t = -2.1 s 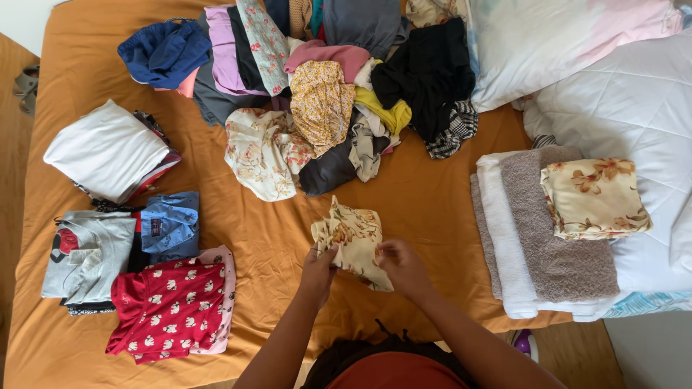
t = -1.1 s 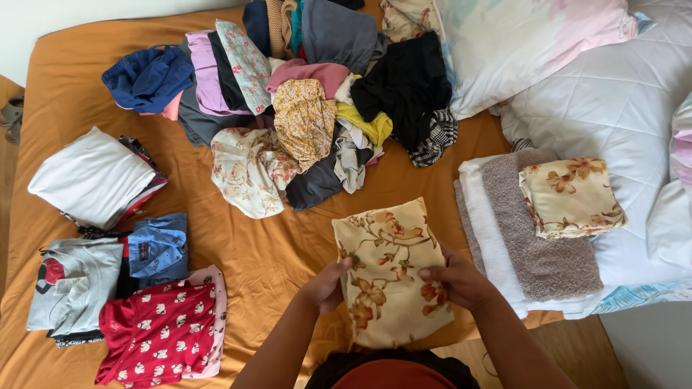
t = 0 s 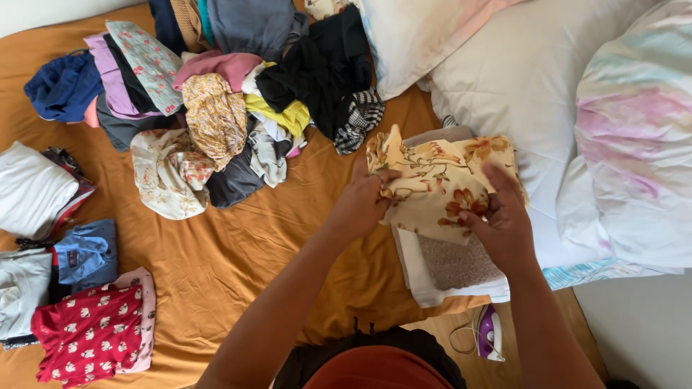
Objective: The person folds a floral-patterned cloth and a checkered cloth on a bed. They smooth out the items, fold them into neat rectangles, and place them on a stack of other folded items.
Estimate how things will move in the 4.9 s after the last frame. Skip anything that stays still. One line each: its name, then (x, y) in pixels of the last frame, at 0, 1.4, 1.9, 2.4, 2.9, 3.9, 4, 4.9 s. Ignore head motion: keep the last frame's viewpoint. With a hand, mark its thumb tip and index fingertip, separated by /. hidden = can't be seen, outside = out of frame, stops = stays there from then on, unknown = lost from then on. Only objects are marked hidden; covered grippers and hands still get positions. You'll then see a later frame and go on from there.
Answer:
folded cream floral cloth: (443, 186) (490, 176) (516, 157) (477, 178) (513, 159) (485, 192) (482, 192) (474, 186)
cream floral pillowcase: (170, 173) (170, 173) (170, 173) (170, 173) (170, 173) (170, 173) (170, 173) (163, 210)
left hand: (391, 201)/(399, 177) (475, 167)/(447, 149) (525, 118)/(524, 110) (457, 173)/(439, 155) (497, 147)/(499, 135) (340, 223)/(327, 210) (311, 227)/(298, 219) (248, 249)/(242, 235)
right hand: (460, 216)/(485, 170) (479, 222)/(522, 194) (538, 191)/(541, 173) (459, 226)/(456, 204) (492, 235)/(544, 180) (470, 246)/(469, 216) (429, 248)/(424, 224) (313, 272)/(304, 250)

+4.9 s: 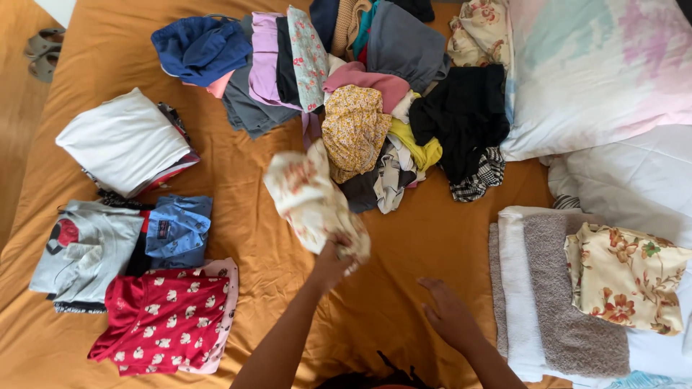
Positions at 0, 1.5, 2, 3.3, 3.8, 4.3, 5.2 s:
cream floral pillowcase: (314, 203) (434, 277) (472, 299) (433, 251) (431, 243) (473, 306) (415, 275)
left hand: (350, 259)/(348, 244) (407, 235)/(412, 238) (381, 235)/(371, 232) (389, 203)/(390, 215) (304, 215)/(297, 219) (469, 268)/(464, 259) (296, 174)/(292, 181)
right hand: (426, 308)/(420, 281) (444, 265)/(419, 265) (523, 256)/(488, 250) (503, 238)/(498, 242) (570, 240)/(556, 238) (499, 262)/(486, 240) (492, 265)/(511, 274)

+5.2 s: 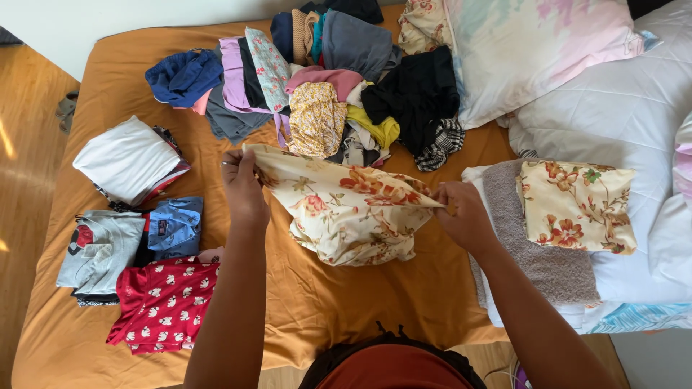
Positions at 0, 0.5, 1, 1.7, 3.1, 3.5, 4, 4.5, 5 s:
cream floral pillowcase: (348, 211) (351, 234) (357, 231) (389, 145) (402, 127) (396, 186) (388, 203) (345, 225) (276, 225)
left hand: (249, 153)/(247, 158) (284, 161)/(273, 151) (298, 159)/(289, 145) (286, 69)/(283, 57) (182, 73)/(165, 63) (366, 249)/(354, 204) (368, 231)/(376, 224) (221, 179)/(217, 180) (19, 180)/(40, 177)
right hand: (433, 209)/(446, 211) (403, 265)/(403, 258) (415, 279)/(403, 236) (550, 157)/(551, 151) unknown

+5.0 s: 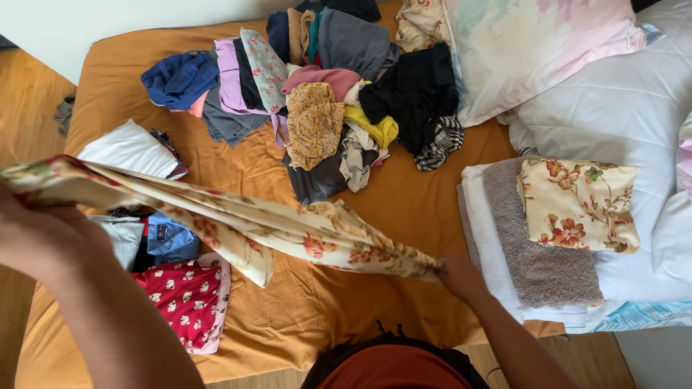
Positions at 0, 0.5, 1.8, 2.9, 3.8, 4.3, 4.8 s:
cream floral pillowcase: (270, 225) (338, 206) (327, 216) (334, 226) (349, 232) (349, 197) (458, 27)
left hand: (3, 185)/(23, 182) (209, 162)/(193, 152) (272, 135)/(264, 140) (232, 201)/(228, 196) (274, 237)/(261, 226) (255, 139)/(255, 142) (161, 20)/outside
right hand: (437, 270)/(438, 269) (471, 173)/(472, 171) (391, 252)/(395, 255) (439, 240)/(447, 234) (469, 231)/(465, 231) (481, 176)/(478, 158) outside

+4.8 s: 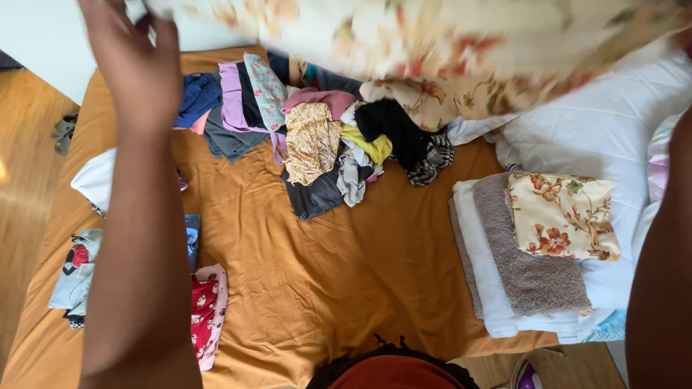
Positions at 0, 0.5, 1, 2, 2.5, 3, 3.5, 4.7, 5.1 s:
cream floral pillowcase: (443, 49) (373, 195) (365, 245) (369, 233) (373, 242) (376, 302) (378, 301) (370, 274) (370, 193)
left hand: (182, 37)/(168, 14) (271, 288)/(276, 281) (283, 296)/(280, 293) (311, 300)/(307, 290) (301, 297)/(302, 295) (295, 318)/(297, 315) (308, 274)/(310, 261) (289, 233)/(281, 231) (258, 199)/(256, 190)
right hand: (688, 71)/(654, 74) (471, 285)/(465, 284) (477, 288)/(467, 292) (437, 304)/(433, 288) (448, 295)/(447, 290) (460, 315)/(462, 315) (441, 266)/(440, 257) (444, 220)/(443, 216) (479, 175)/(483, 167)

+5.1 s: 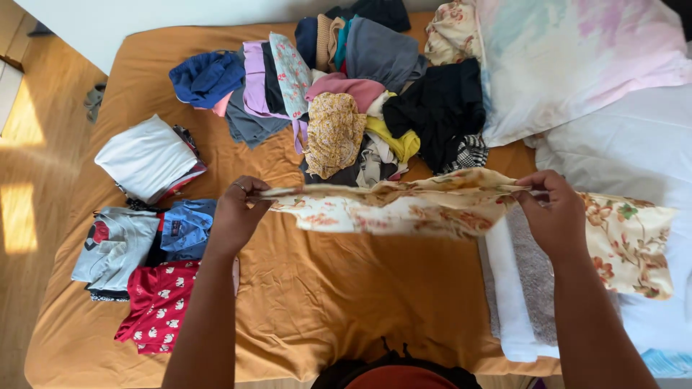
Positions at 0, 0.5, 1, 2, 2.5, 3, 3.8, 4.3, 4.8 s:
cream floral pillowcase: (389, 205) (392, 213) (391, 250) (349, 242) (375, 221) (411, 240) (366, 231) (370, 223) (384, 237)
left hand: (267, 201)/(266, 191) (253, 202)/(227, 203) (259, 214)/(249, 210) (222, 202)/(216, 196) (266, 188)/(267, 175) (408, 257)/(402, 228) (310, 217)/(320, 195) (304, 215)/(323, 194) (315, 225)/(321, 220)
right hand: (519, 196)/(525, 187) (561, 194)/(581, 193) (560, 215)/(578, 215) (524, 243)/(544, 242) (520, 224)/(524, 215) (403, 245)/(409, 228) (422, 220)/(430, 213) (433, 206)/(442, 204) (446, 207)/(448, 204)

